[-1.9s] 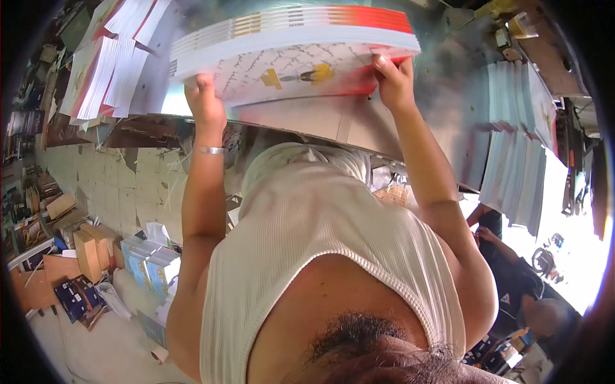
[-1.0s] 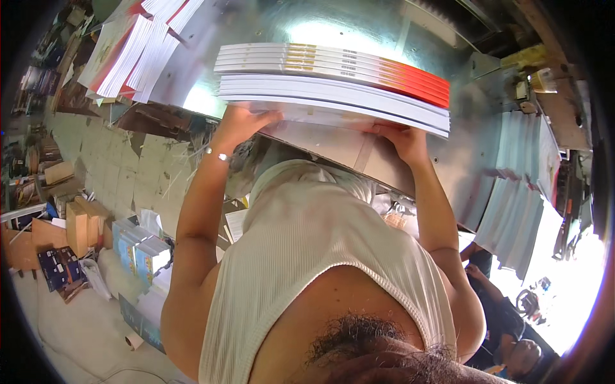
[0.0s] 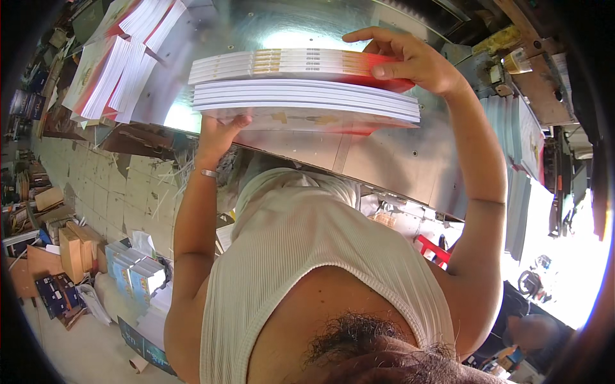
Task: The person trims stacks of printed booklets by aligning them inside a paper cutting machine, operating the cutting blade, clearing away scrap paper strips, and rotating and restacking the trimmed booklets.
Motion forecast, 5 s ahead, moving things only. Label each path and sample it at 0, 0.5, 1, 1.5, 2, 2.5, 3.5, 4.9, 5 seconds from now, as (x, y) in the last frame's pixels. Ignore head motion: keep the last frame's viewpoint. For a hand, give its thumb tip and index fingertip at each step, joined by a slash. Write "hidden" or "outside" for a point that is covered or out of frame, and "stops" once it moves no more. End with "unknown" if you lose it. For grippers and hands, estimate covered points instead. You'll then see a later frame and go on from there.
thick stack of red and white booklets: (304, 88) (306, 85) (312, 83) (311, 87) (311, 78) (223, 60) (90, 70) (87, 64) (87, 64)
left hand: (251, 118)/(234, 90) (251, 117)/(234, 85) (261, 122)/(250, 94) (262, 121)/(252, 97) (250, 113)/(241, 95) (170, 117)/(165, 104) (58, 102)/(69, 103) (267, 103)/(261, 81) (267, 101)/(260, 81)
right hand: (373, 76)/(351, 43) (371, 68)/(354, 37) (363, 133)/(363, 116) (364, 123)/(362, 112) (372, 113)/(372, 93) (323, 75)/(321, 54) (106, 29)/(119, 37) (531, 209)/(548, 197) (528, 202)/(546, 186)

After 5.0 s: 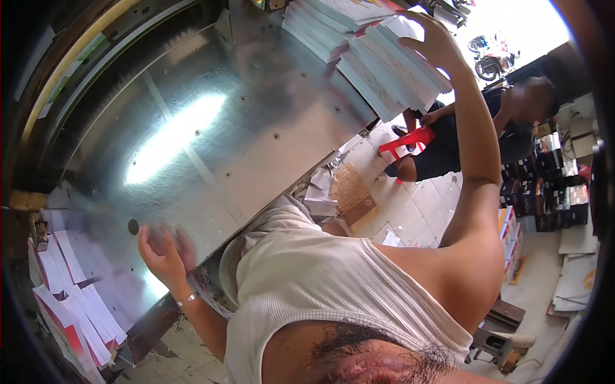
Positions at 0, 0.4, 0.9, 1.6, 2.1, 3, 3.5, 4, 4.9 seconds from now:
stack of booklets with eagle cover: (408, 53) (406, 50) (425, 55) (361, 32) (163, 170) (161, 198) (173, 195) (174, 191) (165, 169)
left hand: (163, 235)/(145, 228) (164, 233)/(147, 228) (162, 234)/(148, 228) (270, 163)/(253, 126) (156, 207)/(123, 185) (144, 245)/(129, 240) (159, 238)/(139, 238) (165, 239)/(149, 240) (156, 237)/(147, 231)
right hand: (404, 39)/(401, 9) (389, 34)/(381, 19) (394, 66)/(387, 39) (503, 52)/(499, 33) (295, 140)/(292, 72) (222, 163)/(213, 133) (229, 162)/(230, 132) (235, 172)/(234, 151) (254, 148)/(246, 129)

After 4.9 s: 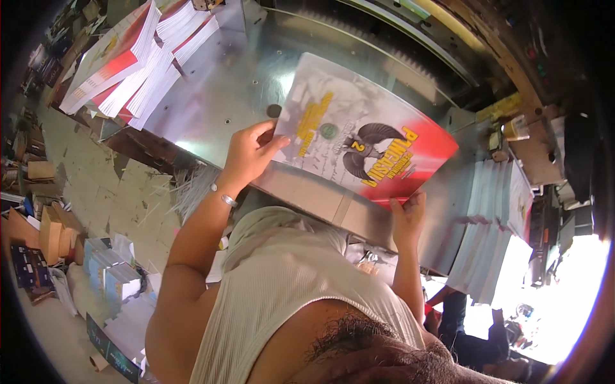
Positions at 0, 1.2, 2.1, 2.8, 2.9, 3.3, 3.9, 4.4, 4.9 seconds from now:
stack of booklets with eagle cover: (360, 132) (318, 12) (324, 13) stops
stack of booklets with eagle cover: hidden hidden hidden (490, 266) (490, 266) (498, 264) (480, 226) (363, 166) (354, 172)
left hand: (285, 140)/(284, 128) (314, 3)/(310, 16) (295, 10)/(300, 19) unknown
right hand: (394, 199)/(406, 185) (358, 25)/(358, 28) (343, 145)/(364, 103) (502, 235)/(509, 222) (498, 236)/(503, 224) (524, 247)/(531, 241) (549, 291)/(563, 283) (405, 201)/(425, 181) (402, 194)/(416, 181)

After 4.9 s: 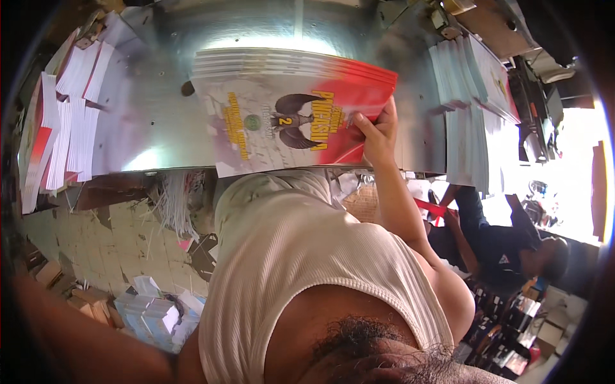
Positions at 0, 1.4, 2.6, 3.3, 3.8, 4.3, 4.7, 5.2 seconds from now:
stack of booklets with eagle cover: (293, 110) (279, 114) (285, 109) (294, 102) (311, 62) outside outside outside
right hand: (355, 112)/(367, 92) (340, 126)/(352, 105) (343, 135)/(349, 123) (352, 134)/(355, 124) (375, 108)/(378, 96) (375, 16)/(374, 18) outside/(374, 0) outside

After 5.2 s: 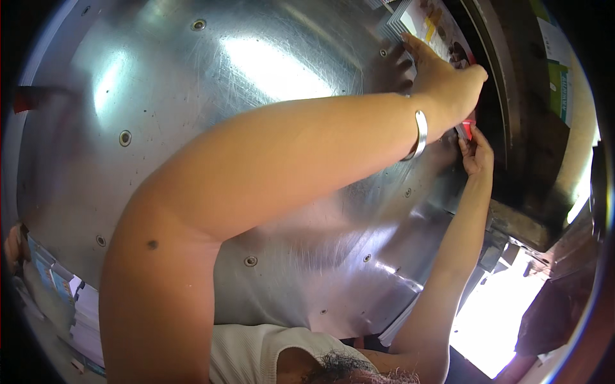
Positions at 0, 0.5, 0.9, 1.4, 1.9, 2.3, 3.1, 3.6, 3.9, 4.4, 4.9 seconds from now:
stack of booklets with eagle cover: (440, 53) (449, 65) (445, 56) (434, 46) (436, 54) (434, 55) (430, 59) stops
left hand: (474, 71)/(400, 43) (472, 43)/(464, 52) (458, 30)/(464, 45) unknown
right hand: (472, 124)/(467, 123) (473, 117)/(471, 114) (488, 109)/(451, 81) (483, 99)/(454, 66) (481, 104)/(452, 75) unknown

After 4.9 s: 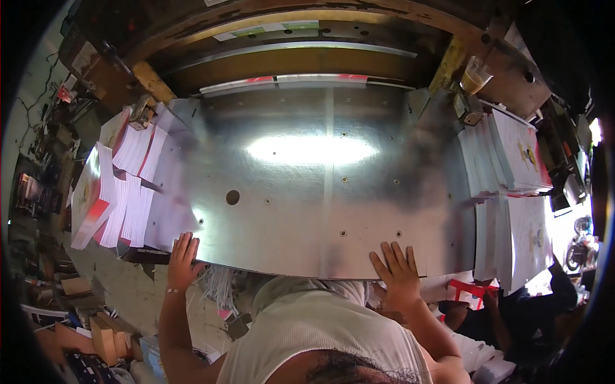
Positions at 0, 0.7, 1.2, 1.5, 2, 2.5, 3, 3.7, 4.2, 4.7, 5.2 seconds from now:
bunch of scrap paper strips: hidden hidden hidden hidden (272, 97) (272, 97) (268, 94) (247, 172) (261, 244) (205, 272) (218, 279)
right hand: (377, 287)/(374, 255) (377, 286)/(372, 259) (377, 284)/(373, 259) (377, 284)/(374, 258) (377, 284)/(373, 259) (370, 269)/(373, 231) (314, 99)/(325, 78) (327, 102)/(333, 99) (339, 188)/(333, 165) (357, 212)/(359, 180) (355, 214)/(355, 177)

